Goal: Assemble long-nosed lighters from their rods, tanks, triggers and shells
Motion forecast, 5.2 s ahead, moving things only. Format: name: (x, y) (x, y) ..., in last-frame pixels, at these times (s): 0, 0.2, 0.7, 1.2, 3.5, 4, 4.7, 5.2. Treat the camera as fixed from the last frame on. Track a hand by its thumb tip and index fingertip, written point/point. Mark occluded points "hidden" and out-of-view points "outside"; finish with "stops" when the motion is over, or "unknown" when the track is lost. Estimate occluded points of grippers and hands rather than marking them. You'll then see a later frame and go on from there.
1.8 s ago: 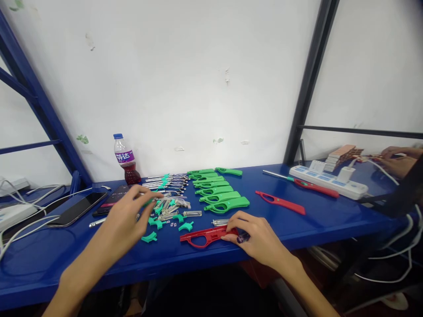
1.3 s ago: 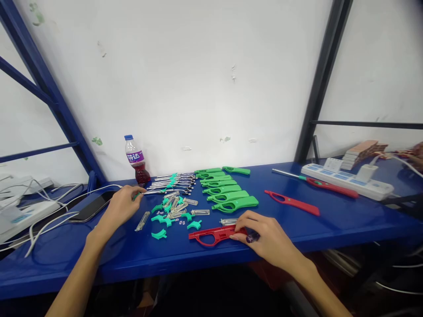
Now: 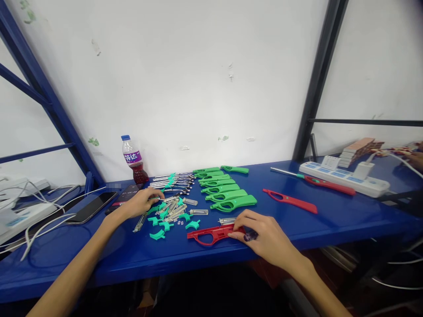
red lighter shell half, inner side: (213, 233) (214, 233) (214, 233) (214, 233) (225, 234) (221, 233) stops
red lighter shell cover: (290, 200) (290, 200) (290, 200) (290, 200) (290, 200) (275, 223) (282, 214) (289, 217)
metal rod with teal collar: (151, 198) (152, 196) (164, 193) stops
small screwdriver: (250, 235) (250, 235) (250, 235) (250, 235) (309, 206) (291, 226) (283, 209) (285, 209)
left hand: (166, 200)/(163, 200) (167, 199)/(164, 199) (173, 195)/(172, 193) (173, 195)/(172, 191) (207, 264)/(226, 252) (205, 260)/(223, 248) (220, 285)/(231, 285) (221, 287)/(233, 289)
right hand: (232, 232)/(234, 233) (232, 232)/(235, 233) (231, 233)/(234, 233) (231, 233)/(235, 233) (295, 203)/(287, 196) (274, 217)/(269, 215) (281, 213)/(274, 204) (283, 215)/(280, 206)

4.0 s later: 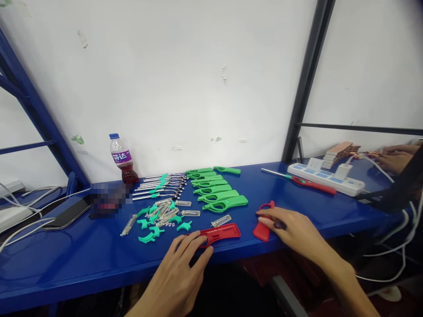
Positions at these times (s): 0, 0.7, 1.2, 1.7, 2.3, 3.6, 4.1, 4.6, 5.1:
red lighter shell half, inner side: (213, 234) (211, 235) (211, 235) (211, 235) (204, 242) (207, 247) (211, 249) (225, 224) (252, 185)
red lighter shell cover: (264, 223) (272, 214) (278, 216) (258, 209) (207, 236) (206, 242) (210, 245) (224, 221) (252, 183)
small screwdriver: (280, 225) (272, 209) (275, 209) (265, 208) (226, 237) (228, 243) (233, 243) (246, 222) hidden
left hand: (197, 262)/(215, 249) (211, 286)/(222, 285) (212, 288)/(223, 290) (203, 283)/(217, 278) (177, 264)/(195, 258) (184, 245)/(191, 235) (183, 246)/(194, 236) (182, 247)/(190, 231) (184, 247)/(194, 234)
right hand: (264, 216)/(259, 215) (270, 212)/(264, 204) (272, 215)/(270, 206) (256, 214)/(256, 210) (216, 244)/(207, 229) (216, 252)/(205, 234) (216, 258)/(212, 239) (230, 229)/(227, 216) (254, 187)/(256, 182)

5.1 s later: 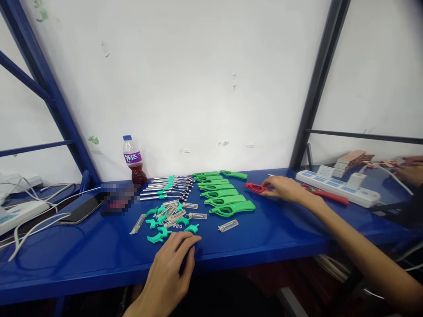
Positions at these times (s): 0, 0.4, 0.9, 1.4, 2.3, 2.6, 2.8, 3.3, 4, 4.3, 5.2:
red lighter shell half, inner side: (260, 190) (252, 183) (257, 184) stops
red lighter shell cover: (260, 188) (252, 181) (257, 183) stops
red long-nosed lighter: (313, 189) (313, 189) (313, 187) (309, 180) (271, 218) (271, 222) (267, 226) (254, 229) (248, 234) (241, 232) (213, 238)
small screwdriver: hidden hidden hidden hidden (271, 218) (265, 223) (258, 226) (236, 232) (285, 224) (273, 225) (267, 197)
clear lighter tank: (228, 225) (228, 225) (228, 225) (228, 225) (228, 226) (206, 221) (200, 221) (194, 221) stops
left hand: (192, 249)/(202, 237) (193, 248)/(204, 237) (194, 249)/(203, 236) (194, 249)/(204, 236) (246, 267)/(247, 236) (229, 254)/(225, 228) (214, 251)/(216, 229) (202, 244)/(212, 227) (192, 243)/(199, 247) (198, 248)/(201, 242) (201, 251)/(208, 244)
right hand: (261, 192)/(263, 187) (254, 185)/(253, 179) (290, 182)/(292, 177) (285, 173)/(289, 167) (266, 218)/(259, 218) (263, 222)/(256, 223) (256, 225)/(252, 228) (233, 233)/(231, 234) (265, 225)/(260, 221) (255, 229)/(251, 225) (266, 180)/(265, 209)

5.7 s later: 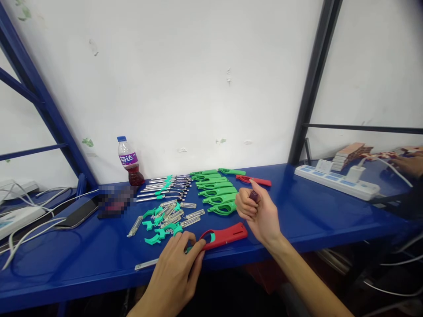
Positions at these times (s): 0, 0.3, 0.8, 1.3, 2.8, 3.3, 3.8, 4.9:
small screwdriver: (254, 196) (249, 200) (243, 201) (248, 203) stops
right hand: (249, 179)/(256, 207) (246, 182)/(244, 199) (245, 187)/(240, 193) (249, 190)/(247, 188) (250, 200)/(246, 184) (249, 201)/(246, 184) (248, 200)/(244, 185) (247, 198)/(251, 180)

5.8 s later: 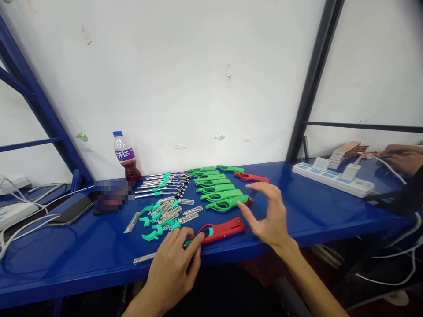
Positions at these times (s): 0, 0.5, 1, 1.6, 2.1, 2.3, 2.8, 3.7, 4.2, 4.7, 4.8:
right hand: (241, 201)/(250, 184) (242, 199)/(249, 179) (237, 203)/(247, 183) (242, 202)/(248, 183) (243, 202)/(248, 180) (242, 201)/(249, 180) (239, 203)/(247, 181) (240, 202)/(246, 181) (242, 201)/(244, 180) (250, 201)/(233, 192) (250, 201)/(234, 195)

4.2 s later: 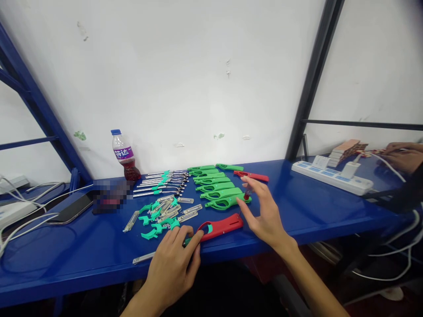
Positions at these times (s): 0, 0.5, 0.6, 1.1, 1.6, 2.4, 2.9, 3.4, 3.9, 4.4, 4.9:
red long-nosed lighter: (205, 231) (205, 232) (205, 232) (205, 233) (206, 233) (205, 235) (205, 235) (206, 237) (211, 245) (208, 240) (210, 237)
small screwdriver: (247, 196) (247, 203) (254, 205) (290, 214) (286, 215) (262, 197) (245, 188) (231, 181) (273, 207) (265, 193) (270, 199)
left hand: (195, 244)/(204, 232) (195, 244)/(204, 233) (195, 244)/(204, 233) (195, 244)/(204, 232) (196, 245)/(207, 224) (196, 245)/(209, 227) (196, 245)/(208, 227) (195, 247)/(207, 229) (198, 255)/(205, 237) (190, 252)/(197, 244) (192, 244)/(198, 232)
right hand: (241, 199)/(244, 178) (250, 199)/(233, 190) (250, 199)/(233, 193) (242, 215)/(241, 218) (239, 214)/(242, 221) (216, 202)/(217, 206) (180, 201)/(185, 200) (188, 204)/(197, 204) (229, 255)/(248, 246) (228, 245)/(246, 236) (236, 231)/(221, 227)

